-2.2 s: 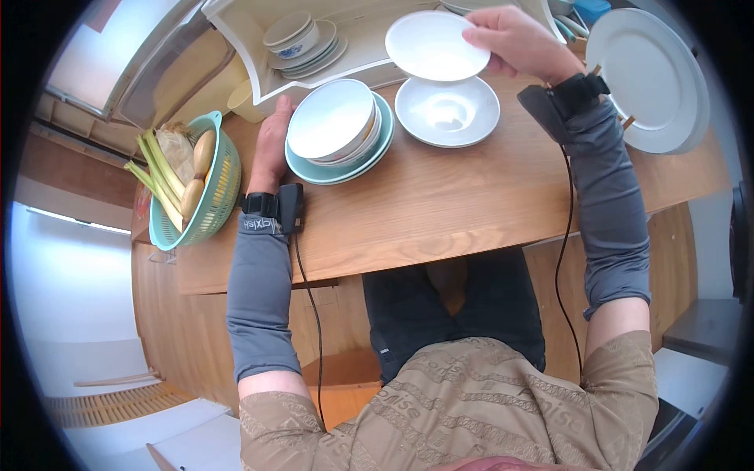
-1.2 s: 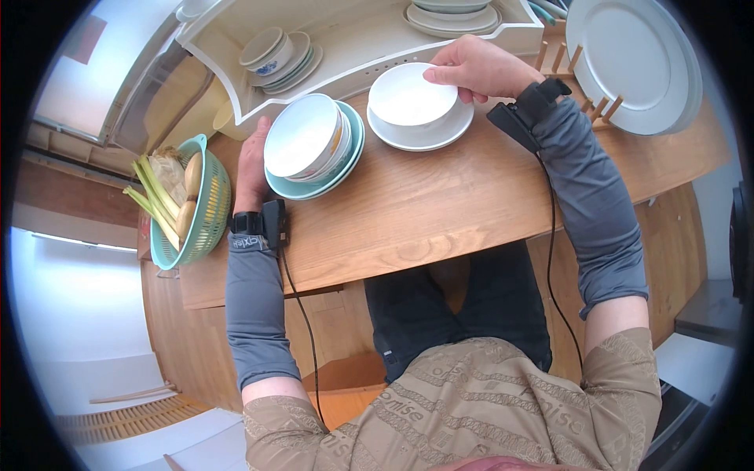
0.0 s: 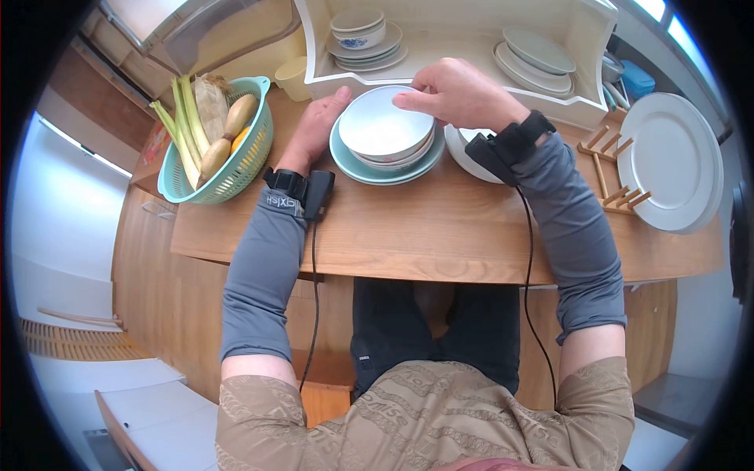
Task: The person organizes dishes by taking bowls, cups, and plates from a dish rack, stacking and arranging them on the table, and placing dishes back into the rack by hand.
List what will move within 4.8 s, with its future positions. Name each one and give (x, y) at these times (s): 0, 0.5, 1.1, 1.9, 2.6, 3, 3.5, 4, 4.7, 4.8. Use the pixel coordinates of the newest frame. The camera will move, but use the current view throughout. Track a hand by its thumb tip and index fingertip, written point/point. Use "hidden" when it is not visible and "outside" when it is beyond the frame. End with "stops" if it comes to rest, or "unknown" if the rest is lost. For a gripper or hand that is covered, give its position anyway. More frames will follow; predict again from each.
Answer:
pale blue-white bowl: (385, 121) (383, 121) (426, 47) (493, 118) (496, 133) stops
plain white bowl: hidden hidden (388, 128) (388, 128) (388, 128) (388, 128) (390, 130) (403, 94) (501, 110) (506, 118)
left hand: (346, 89)/(364, 107) (342, 88)/(361, 103) (349, 95)/(359, 107) (348, 91)/(363, 109) (342, 91)/(355, 104) (367, 103)/(363, 103) (374, 114)/(363, 107) (381, 63)/(376, 65) (479, 78)/(469, 84) (482, 84)/(469, 89)
right hand: (400, 99)/(425, 105) (412, 93)/(419, 94) (476, 31)/(470, 37) (520, 101)/(518, 115) (541, 81)/(526, 94) (538, 88)/(526, 95) (539, 93)/(528, 100) (537, 96)/(526, 105) stops

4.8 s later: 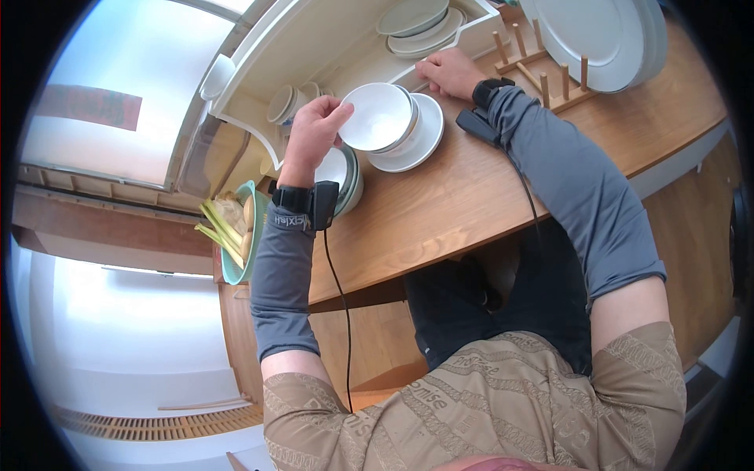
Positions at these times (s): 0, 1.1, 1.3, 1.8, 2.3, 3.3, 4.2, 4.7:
white bowl with gray floral pattern: (333, 170) (329, 178) (327, 180) (287, 155) (339, 96) (373, 113) (387, 107) (387, 107)
large turquoise bowl: (350, 184) (350, 184) (350, 184) (350, 184) (350, 184) (350, 184) (325, 182) (327, 187)
large turquoise bowl: (357, 193) (357, 193) (357, 193) (357, 193) (357, 193) (357, 193) (355, 207) (358, 212)
left hand: (351, 104)/(351, 112) (320, 169)/(307, 169) (317, 167)/(308, 166) (274, 154)/(281, 151) (314, 93)/(319, 92) (346, 107)/(343, 113) (309, 174)/(318, 166) (306, 175)/(318, 174)
right hand: (416, 66)/(421, 78) (417, 67)/(422, 79) (416, 67)/(422, 79) (415, 67)/(422, 80) (415, 67)/(422, 80) (414, 70)/(421, 81) (410, 81)/(423, 88) (412, 99)/(421, 106)

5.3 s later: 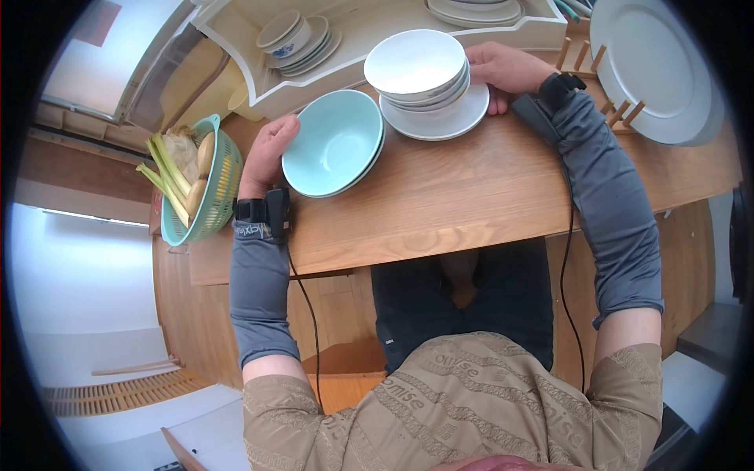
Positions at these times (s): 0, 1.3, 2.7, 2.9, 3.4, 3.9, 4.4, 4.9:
white deep plate: (435, 112) (442, 42) (377, 26) (375, 24) (367, 26) stops
white bowl with colored pattern: (428, 106) (450, 36) (383, 21) (377, 20) stops
pale blue-white bowl: (423, 99) (449, 21) (378, 10) (372, 9) (362, 9) (362, 9) hidden hidden
plain white bowl: (419, 91) (447, 9) (375, 3) (370, 2) (359, 3) (359, 3) hidden hidden
white bowl with gray floral pattern: (415, 64) outside outside outside outside stops
large turquoise bowl: (332, 141) (328, 147) (321, 150) (324, 149) (335, 146) (381, 125) (401, 124) (415, 121)
large turquoise bowl: (349, 185) (363, 190) (383, 190) (382, 190) (383, 187) (407, 179) (406, 179) (412, 176)
left hand: (295, 117)/(313, 127) (313, 128)/(332, 116) (323, 127)/(341, 119) (322, 127)/(340, 119) (325, 124)/(344, 117) (333, 127)/(356, 103) (355, 154)/(364, 95) (372, 158)/(369, 94)
right hand: (465, 73)/(452, 80) (482, 24)/(472, 36) (404, 14)/(408, 16) (402, 12)/(406, 17) outside/(413, 6) (432, 50)/(430, 73) (430, 93)/(429, 89) (448, 80)/(444, 66)

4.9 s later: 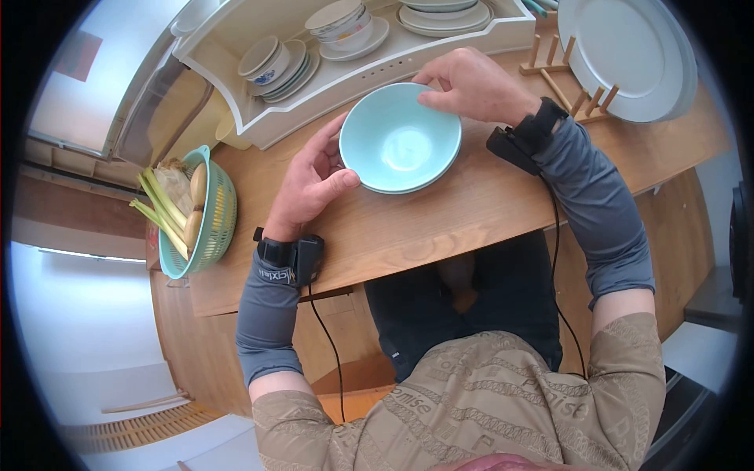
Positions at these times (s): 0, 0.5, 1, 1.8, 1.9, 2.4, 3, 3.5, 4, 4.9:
large turquoise bowl: (399, 137) (402, 131) (392, 54) (398, 47) (401, 42) (405, 63) (398, 110) (400, 148) stops
large turquoise bowl: (402, 190) (405, 187) (403, 143) (386, 141) (380, 138) (270, 107) (288, 108) (308, 108) (362, 94) (381, 104)
left hand: (362, 176)/(353, 114) (362, 175)/(351, 115) (362, 184)/(354, 121) (365, 193)/(352, 154) (359, 189)/(345, 156) (255, 153)/(249, 142) (269, 153)/(260, 140) (298, 158)/(281, 137) (355, 139)/(333, 116) (376, 152)/(350, 118)
right hand: (427, 92)/(421, 79) (425, 83)/(423, 79) (439, 37)/(431, 47) (446, 33)/(437, 39) (448, 31)/(437, 34) (446, 41)/(439, 46) (425, 74)/(423, 80) (422, 56)/(424, 88) (426, 58)/(421, 82) (423, 67)/(426, 87)

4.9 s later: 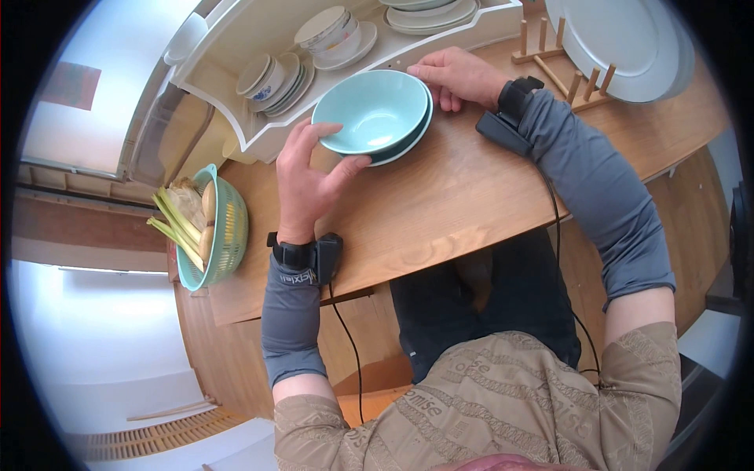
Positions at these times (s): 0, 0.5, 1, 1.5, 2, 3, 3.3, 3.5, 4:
left hand: (368, 160)/(339, 129) (373, 171)/(342, 118) (367, 166)/(345, 128) (341, 153)/(323, 116) (286, 132)/(282, 116) (295, 36)/(306, 46) (301, 33)/(310, 42) (308, 36)/(314, 46) (305, 38)/(314, 45)
right hand: (409, 69)/(415, 88) (411, 68)/(414, 88) (406, 54)/(425, 91) stops

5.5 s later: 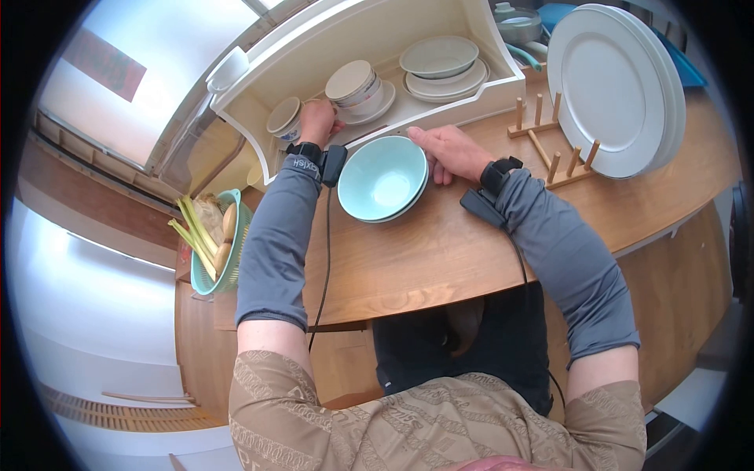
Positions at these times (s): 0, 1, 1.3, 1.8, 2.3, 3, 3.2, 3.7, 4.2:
large turquoise bowl: (383, 178) (383, 178) (383, 178) (382, 177) (394, 181) (396, 184) (397, 184) (398, 182) (391, 147)
left hand: (328, 99)/(336, 107) (348, 128)/(354, 125) (326, 134)/(334, 131) (320, 169)/(330, 161) (340, 180)/(351, 175) (343, 182)/(354, 178) stops
right hand: (410, 130)/(419, 163) (410, 128)/(419, 163) (409, 129)/(416, 162) (404, 158)/(409, 169) (420, 162)/(413, 166) (427, 165)/(419, 167) (426, 162)/(422, 165) (420, 153)/(417, 141) (419, 123)/(415, 127)

